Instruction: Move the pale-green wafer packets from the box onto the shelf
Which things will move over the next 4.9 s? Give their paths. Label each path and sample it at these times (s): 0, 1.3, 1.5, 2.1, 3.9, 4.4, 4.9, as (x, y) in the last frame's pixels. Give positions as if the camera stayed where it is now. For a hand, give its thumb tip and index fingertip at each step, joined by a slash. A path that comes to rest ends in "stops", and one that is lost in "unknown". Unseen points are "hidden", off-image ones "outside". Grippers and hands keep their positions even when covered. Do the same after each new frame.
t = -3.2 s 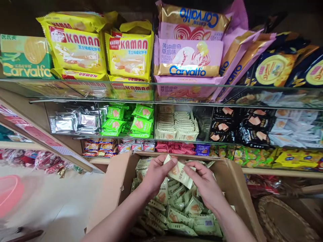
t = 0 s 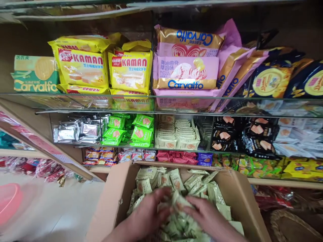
pale-green wafer packet: (180, 202) (168, 190) (171, 180) hidden (166, 119) stops
left hand: (172, 208)/(171, 187) (174, 182)/(173, 182) (158, 172)/(161, 174) (164, 183)/(163, 184) (176, 237)/(176, 236) (166, 213)/(165, 216) (171, 167)/(171, 168)
right hand: (184, 207)/(180, 209) (175, 200)/(173, 198) (180, 183)/(175, 173) (168, 119)/(168, 114) (178, 143)/(174, 144) (180, 222)/(177, 225) (183, 185)/(178, 177)

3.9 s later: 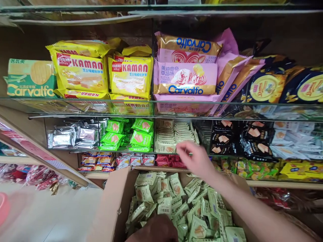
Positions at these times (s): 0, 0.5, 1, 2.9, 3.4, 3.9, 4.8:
pale-green wafer packet: hidden hidden (178, 192) (203, 145) (201, 144) (200, 144) (200, 142)
left hand: outside (167, 224)/(166, 228) (173, 175)/(172, 175) (181, 195)/(179, 192) (184, 199)/(181, 199) (184, 200)/(181, 200) (183, 204)/(182, 205)
right hand: (179, 150)/(174, 150) (183, 234)/(180, 238) (185, 193)/(179, 185) (205, 140)/(202, 140) (196, 137)/(194, 135) (198, 140)/(195, 136) (196, 200)/(191, 207)

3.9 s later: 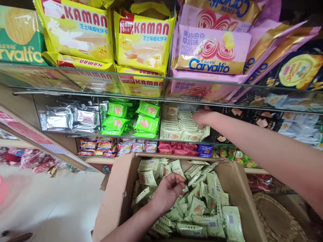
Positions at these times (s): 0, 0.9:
right hand: (203, 128)/(199, 125) (196, 184)/(190, 190)

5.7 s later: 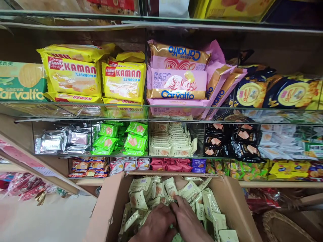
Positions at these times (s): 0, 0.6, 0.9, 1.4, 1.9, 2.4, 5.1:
pale-green wafer packet: hidden hidden (181, 211) (173, 209) (173, 208) (173, 210) hidden
left hand: (172, 233)/(177, 227) (172, 213)/(177, 203) (176, 197)/(177, 195) (173, 199)/(169, 190) (174, 203)/(171, 196) (173, 204)/(170, 196) (172, 207)/(170, 194)
right hand: (178, 215)/(170, 211) (182, 213)/(176, 216) (182, 205)/(180, 204) (177, 205)/(179, 191) (181, 206)/(181, 200) (180, 210)/(179, 203) (173, 119)/(175, 114)

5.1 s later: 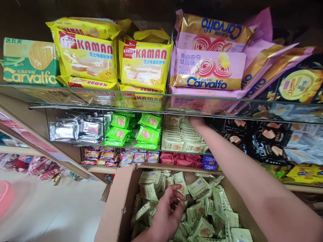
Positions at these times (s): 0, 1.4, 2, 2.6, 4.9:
pale-green wafer packet: hidden (185, 194) (185, 196) (181, 208) (192, 121)
left hand: (185, 201)/(182, 189) (190, 198)/(188, 192) (187, 193)/(190, 202) (180, 191)/(178, 196) (193, 217)/(191, 225)
right hand: (185, 111)/(187, 107) (194, 185)/(191, 188) (191, 186)/(190, 190) (183, 209)/(184, 208) unknown

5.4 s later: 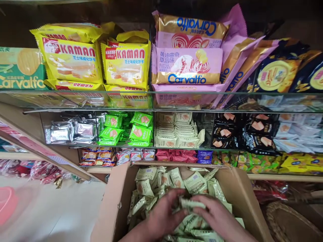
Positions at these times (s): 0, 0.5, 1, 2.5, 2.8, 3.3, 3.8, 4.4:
pale-green wafer packet: (191, 204) (182, 191) (180, 195) hidden hidden hidden (185, 117) hidden
left hand: (187, 210)/(187, 193) (179, 184)/(179, 184) (173, 181)/(172, 185) (167, 181)/(168, 179) (172, 184)/(171, 183) (178, 189)/(175, 190) (179, 192)/(177, 193) (169, 183)/(168, 173)
right hand: (196, 206)/(190, 203) (185, 201)/(182, 184) (185, 201)/(187, 196) (166, 120)/(171, 121) (168, 117)/(171, 120) (166, 118)/(171, 119) (161, 115)/(158, 113) (173, 124)/(170, 126)

